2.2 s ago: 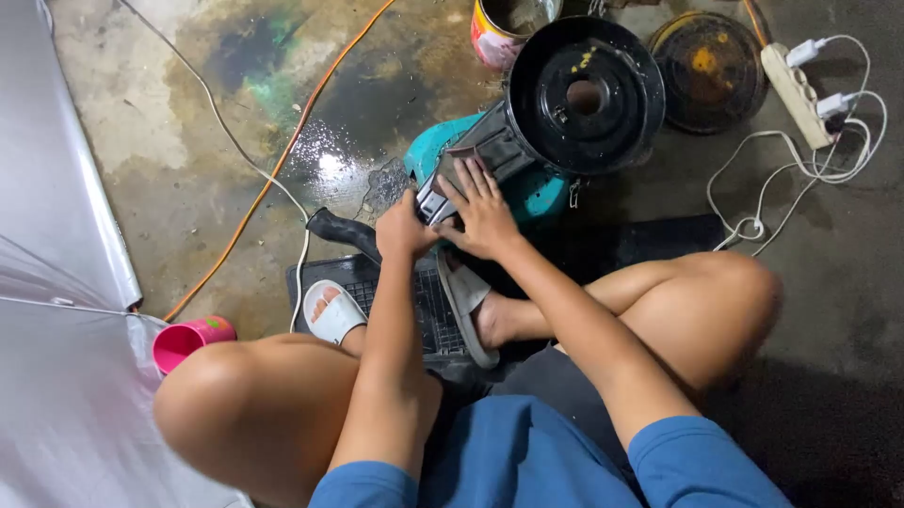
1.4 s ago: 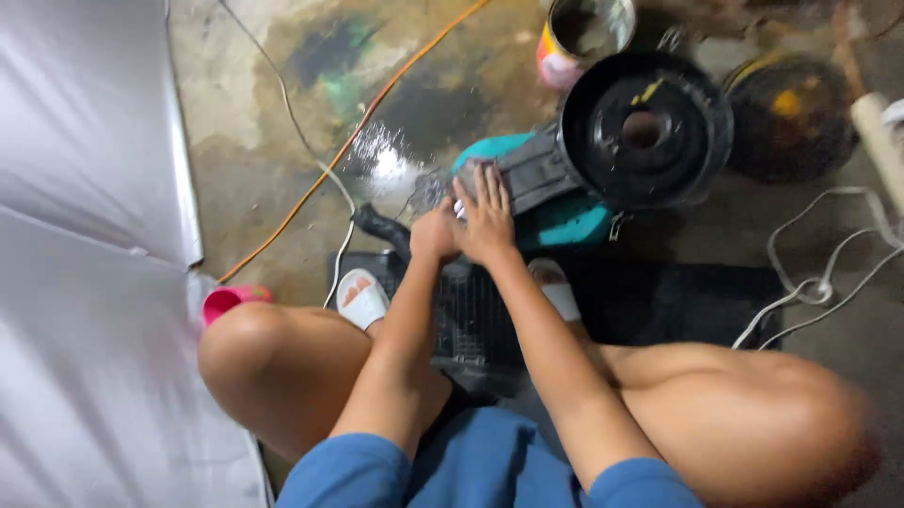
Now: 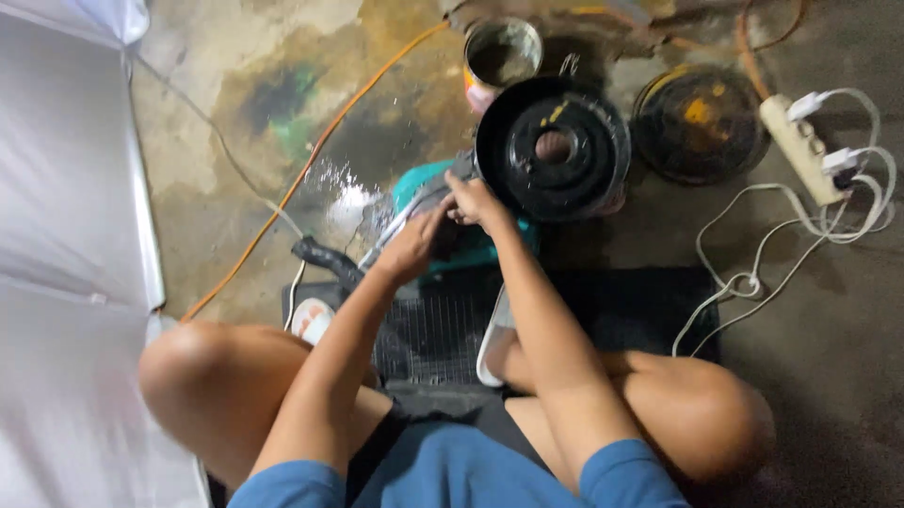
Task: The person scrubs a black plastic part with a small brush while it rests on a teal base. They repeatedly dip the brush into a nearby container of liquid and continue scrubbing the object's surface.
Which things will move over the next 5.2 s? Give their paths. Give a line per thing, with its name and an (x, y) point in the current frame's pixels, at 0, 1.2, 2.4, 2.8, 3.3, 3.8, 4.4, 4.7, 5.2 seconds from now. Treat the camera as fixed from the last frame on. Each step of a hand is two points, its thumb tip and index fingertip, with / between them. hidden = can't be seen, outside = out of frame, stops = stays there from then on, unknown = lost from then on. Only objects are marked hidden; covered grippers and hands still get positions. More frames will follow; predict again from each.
black round air cleaner housing with long snout: (504, 169) (522, 152) (529, 154) (525, 154) stops
small folded gray sandpaper: (449, 206) (430, 213) (468, 195) (466, 189) (468, 184) (471, 192) (457, 202) (466, 193) (453, 198)
left hand: (436, 240)/(446, 202) (460, 249)/(442, 184) (486, 238)/(478, 169) (483, 230)/(475, 163) (487, 226)/(476, 157) (490, 231)/(481, 165) (470, 251)/(467, 179) (489, 236)/(477, 164) (480, 245)/(460, 173)
right hand: (447, 174)/(447, 204) (477, 130)/(465, 121) (486, 135)/(490, 105) (476, 139)/(482, 109) (474, 142)/(484, 112) (466, 144)/(481, 115) stops

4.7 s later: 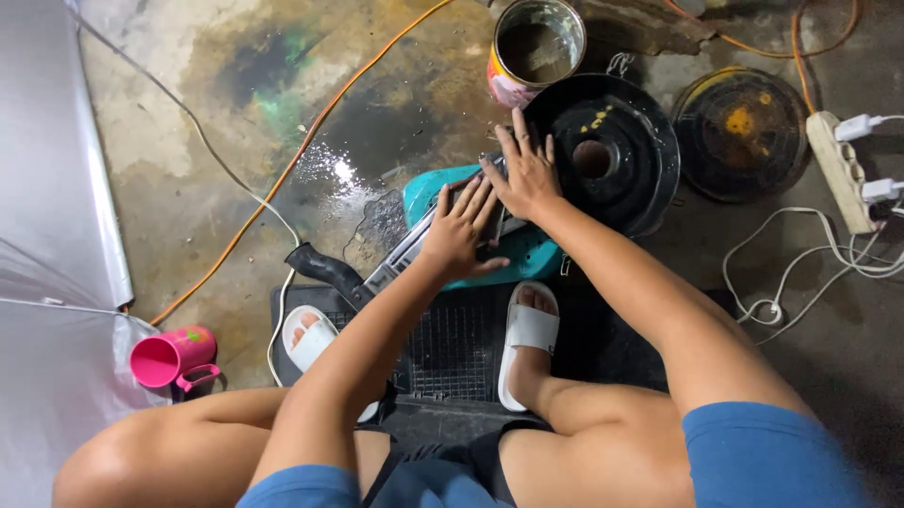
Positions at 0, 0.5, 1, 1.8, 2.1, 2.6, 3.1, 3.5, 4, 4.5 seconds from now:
small folded gray sandpaper: (483, 219) (469, 225) (473, 215) (439, 242) (446, 229) (446, 228) (445, 226) (443, 223) (438, 224) (445, 221)
left hand: (508, 267)/(497, 188) (498, 276)/(479, 198) (505, 258)/(477, 187) (473, 286)/(443, 213) (478, 274)/(451, 202) (477, 275)/(449, 202) (478, 272)/(446, 199) (474, 269)/(447, 195) (479, 268)/(438, 197) (490, 264)/(444, 193)

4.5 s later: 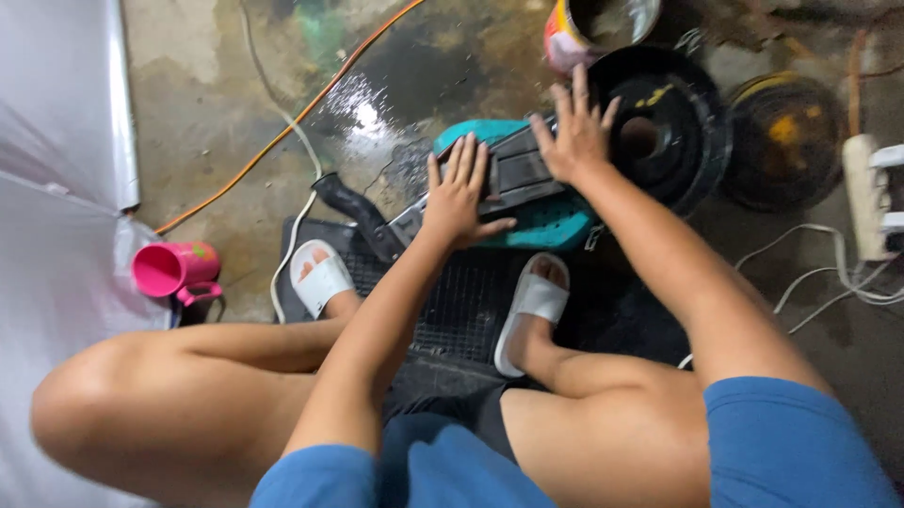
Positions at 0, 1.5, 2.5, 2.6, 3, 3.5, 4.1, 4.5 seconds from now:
black round air cleaner housing with long snout: (590, 155) (584, 159) (589, 155) (590, 146) (580, 137) (583, 139) (583, 148) (589, 145)
small folded gray sandpaper: (477, 175) (476, 206) (467, 207) (460, 207) (494, 180) (492, 187) (474, 201) (484, 197)
left hand: (514, 226)/(482, 145) (484, 260)/(495, 184) (467, 256)/(485, 187) (463, 257)/(478, 187) (492, 234)/(514, 164) (480, 239)/(519, 175) (457, 254)/(504, 195) (473, 252)/(517, 187)
right hand: (534, 118)/(556, 85) (530, 125)/(551, 96) (535, 122)/(575, 78) (546, 112)/(586, 82) (565, 139)/(572, 172) (569, 146)/(576, 177) (572, 156)/(577, 188) (576, 157)/(584, 191)

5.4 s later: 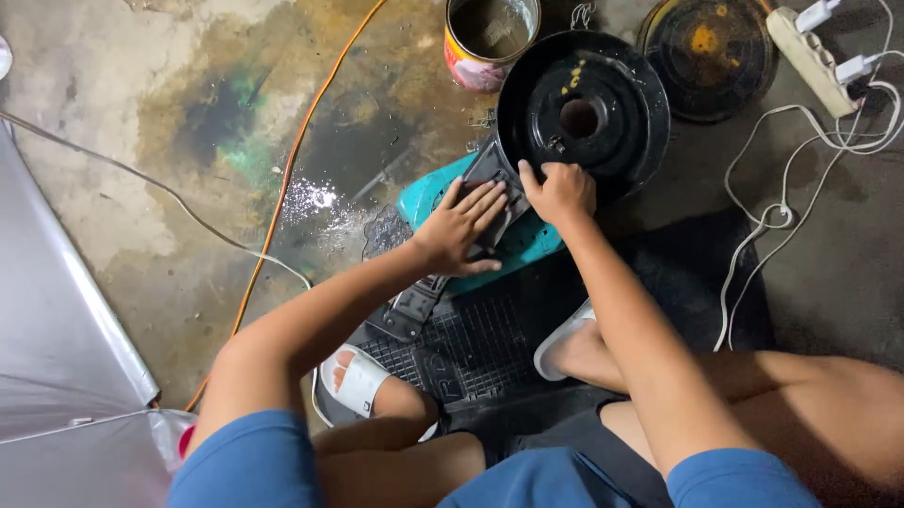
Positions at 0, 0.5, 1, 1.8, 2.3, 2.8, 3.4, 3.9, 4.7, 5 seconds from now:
small folded gray sandpaper: (486, 217) (481, 214) (489, 205) (480, 225) (489, 214) (486, 209) (457, 234) (458, 233) (468, 213) (479, 203)
left hand: (500, 267)/(506, 194) (498, 268)/(501, 195) (500, 262)/(506, 188) (491, 281)/(497, 205) (502, 270)/(507, 192) (497, 264)/(503, 187) (468, 291)/(477, 212) (473, 289)/(476, 212) (484, 267)/(485, 188) (494, 255)/(494, 179)

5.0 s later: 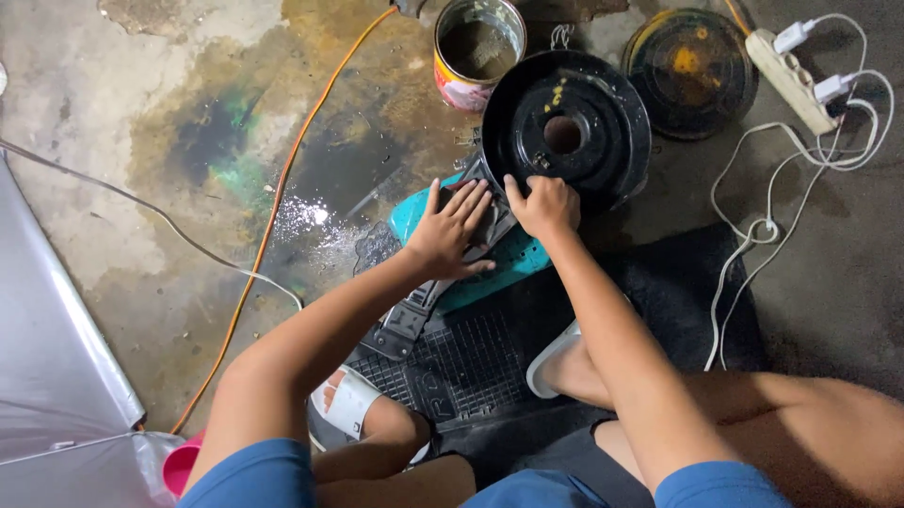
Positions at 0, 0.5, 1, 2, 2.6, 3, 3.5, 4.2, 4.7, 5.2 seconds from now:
small folded gray sandpaper: (475, 216) (475, 214) (478, 218) (478, 220) (464, 234) (475, 220) (480, 219) (457, 235) stops
left hand: (490, 267)/(489, 193) (491, 269)/(488, 193) (496, 271)/(493, 197) (491, 274)/(492, 199) (478, 288)/(482, 212) (488, 272)/(489, 197) (492, 273)/(495, 199) (467, 289)/(476, 214) (476, 292)/(479, 212) (476, 298)/(480, 219)

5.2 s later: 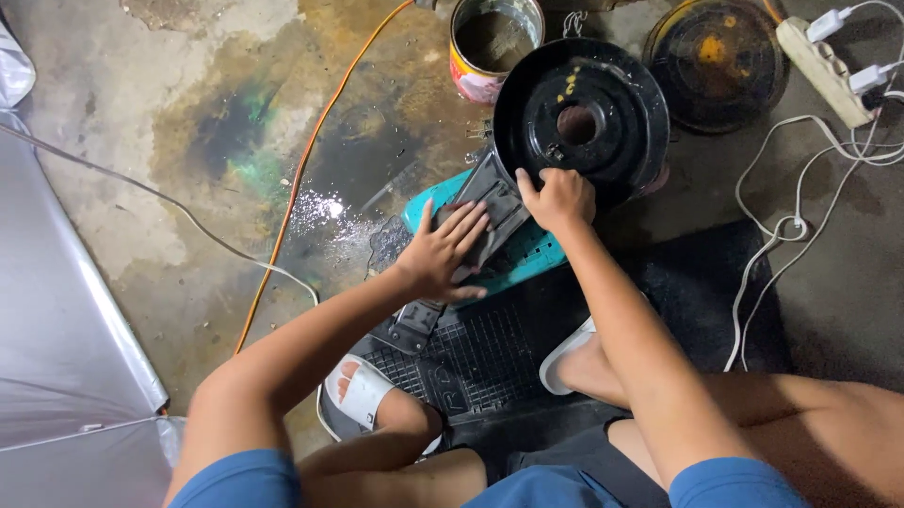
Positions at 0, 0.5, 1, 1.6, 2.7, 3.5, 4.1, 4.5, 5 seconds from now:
small folded gray sandpaper: (469, 237) (477, 226) (490, 214) (489, 219) (470, 247) (437, 255) (461, 202) (473, 176) (477, 194)
left hand: (484, 295)/(488, 216) (493, 283)/(495, 204) (503, 269)/(506, 191) (503, 272)/(505, 195) (485, 298)/(486, 225) (479, 285)/(431, 228) (517, 236)/(454, 177) (522, 223)/(472, 147) (518, 246)/(477, 168)
right hand: (523, 173)/(547, 198) (523, 172)/(545, 196) (523, 173)/(547, 194) (523, 175)/(547, 193) (519, 165)/(538, 188) (512, 158)/(530, 172) (515, 159)/(527, 173) (508, 162)/(525, 175) (514, 150)/(535, 162)

